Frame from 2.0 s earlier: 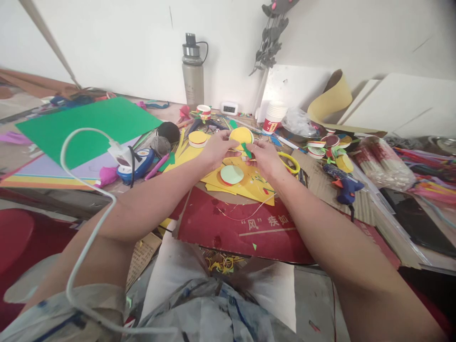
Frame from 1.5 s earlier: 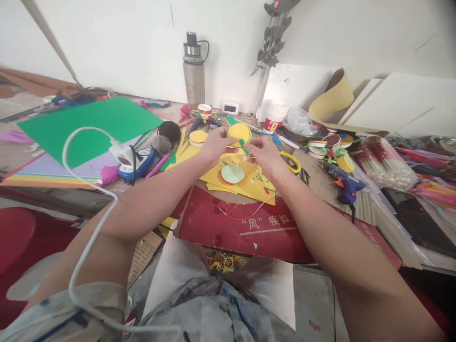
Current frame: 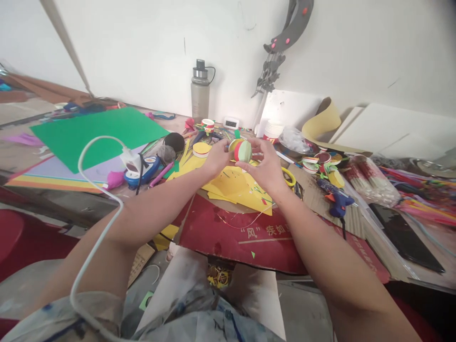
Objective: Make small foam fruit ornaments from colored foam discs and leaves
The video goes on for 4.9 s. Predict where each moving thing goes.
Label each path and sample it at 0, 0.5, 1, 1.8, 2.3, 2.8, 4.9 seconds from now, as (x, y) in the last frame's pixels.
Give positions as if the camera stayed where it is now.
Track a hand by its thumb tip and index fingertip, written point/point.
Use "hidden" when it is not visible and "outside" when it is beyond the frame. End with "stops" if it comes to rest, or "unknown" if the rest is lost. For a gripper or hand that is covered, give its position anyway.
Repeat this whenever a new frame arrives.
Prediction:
yellow foam disc ornament with green leaves: (234, 149) (238, 149) (239, 148) (242, 144) stops
pale green foam disc with red rim: (243, 152) (249, 151) (251, 151) (251, 148) (252, 146) (250, 149) (243, 151)
left hand: (244, 151)/(238, 147) (246, 150)/(247, 147) (247, 143)/(250, 146) (248, 144)/(249, 136) (246, 146)/(255, 135) stops
right hand: (236, 162)/(245, 141) (242, 159)/(251, 139) (245, 158)/(253, 138) (248, 158)/(254, 133) (245, 155)/(256, 129) (244, 156)/(251, 134) (248, 155)/(252, 149)

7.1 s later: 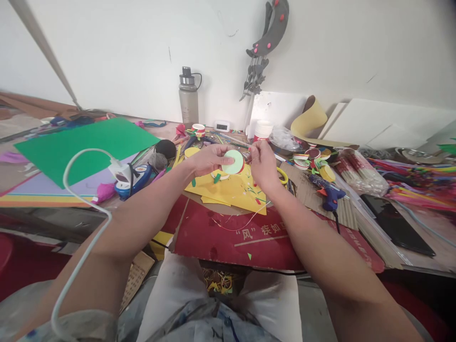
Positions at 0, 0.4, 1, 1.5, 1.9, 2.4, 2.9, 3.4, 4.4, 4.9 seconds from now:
yellow foam disc ornament with green leaves: (222, 175) (222, 175) (222, 175) (222, 164) (223, 158) (228, 149) (228, 151) (225, 153) (228, 144) (226, 142)
pale green foam disc with red rim: (232, 162) (225, 147) (237, 155) (240, 168) (242, 170) (239, 148) (248, 143) (235, 152) (232, 155) (234, 150)
left hand: (238, 163)/(234, 158) (230, 145)/(222, 142) (243, 154)/(233, 155) unknown
right hand: (253, 146)/(253, 151) (245, 147)/(244, 158) (230, 166)/(236, 142) (236, 177)/(241, 164) (238, 176)/(242, 168) (235, 160)/(241, 138) (243, 152)/(251, 134) (233, 163)/(238, 142) (230, 165)/(233, 143) (229, 161)/(241, 138)

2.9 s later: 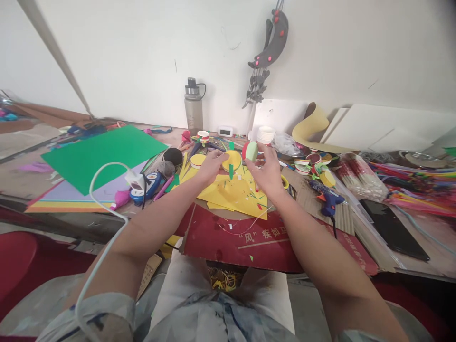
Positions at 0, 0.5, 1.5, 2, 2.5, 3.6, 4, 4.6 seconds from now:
pale green foam disc with red rim: (250, 152) (238, 160) stops
left hand: (234, 154)/(225, 157) (236, 151)/(237, 153) (232, 149)/(240, 153) (230, 157)/(233, 147) unknown
right hand: (246, 160)/(253, 143) (236, 171)/(241, 151) (233, 172)/(237, 152) (233, 170)/(244, 150) (232, 170)/(245, 156) (236, 170)/(246, 153) (237, 170)/(247, 151) (234, 172)/(241, 154)

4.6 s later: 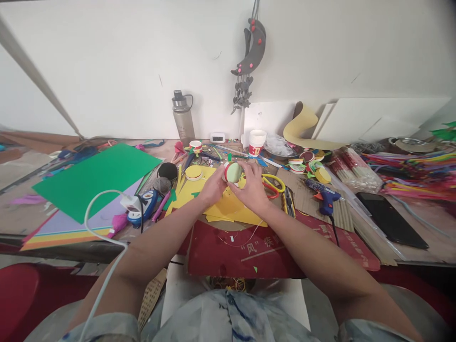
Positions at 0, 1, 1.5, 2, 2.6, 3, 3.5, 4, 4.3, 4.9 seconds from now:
yellow foam disc ornament with green leaves: (227, 172) (215, 166) (215, 163) (218, 165) (217, 164) (224, 167) stops
pale green foam disc with red rim: (233, 173) (232, 188) stops
blue hot glue gun: (326, 196) (326, 196) (326, 195) (336, 196) (255, 161) (245, 168) (251, 166) (248, 168) (250, 166) (253, 166)
left hand: (224, 163)/(233, 164) (204, 154)/(217, 158) (207, 156)/(216, 156) (207, 152)/(220, 154) (209, 155)/(220, 157) (214, 156)/(227, 157) (217, 156)/(228, 159) stops
right hand: (231, 182)/(235, 163) (253, 165)/(253, 162) (316, 191)/(335, 187) (328, 189)/(339, 192) (245, 171)/(248, 164) (241, 180)/(241, 171) (245, 177)/(248, 170) (243, 180)/(244, 174) (244, 179)/(246, 174) (246, 177)/(249, 172)

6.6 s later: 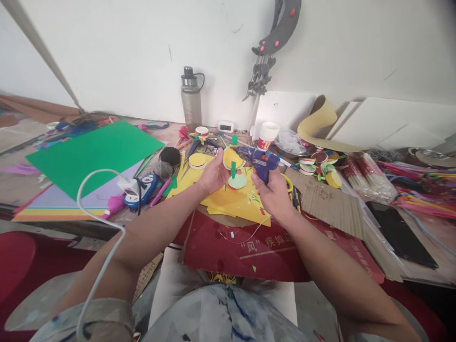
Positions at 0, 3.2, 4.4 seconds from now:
yellow foam disc ornament with green leaves: (233, 159) hidden (226, 148)
blue hot glue gun: (262, 161) (251, 170) (255, 166)

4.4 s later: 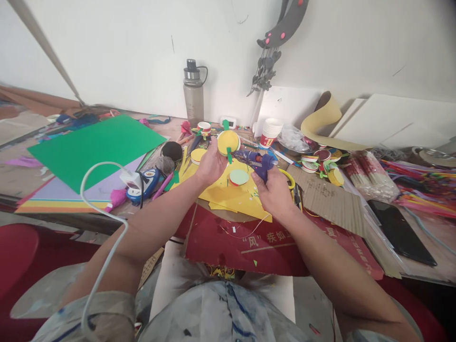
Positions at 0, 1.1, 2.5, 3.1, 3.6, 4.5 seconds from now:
yellow foam disc ornament with green leaves: (228, 143) (231, 144) (229, 143) (235, 150) (231, 147) (237, 153)
blue hot glue gun: (258, 161) (267, 158) (263, 160) (274, 158) (266, 158) (270, 157)
left hand: (214, 130)/(233, 128) (218, 132)/(234, 129) (216, 129)/(233, 128) (223, 135)/(241, 136) (220, 133)/(234, 130) (229, 137)/(245, 140)
right hand: (252, 172)/(253, 164) (258, 169)/(260, 161) (257, 171)/(257, 163) (263, 166)/(263, 158) stops

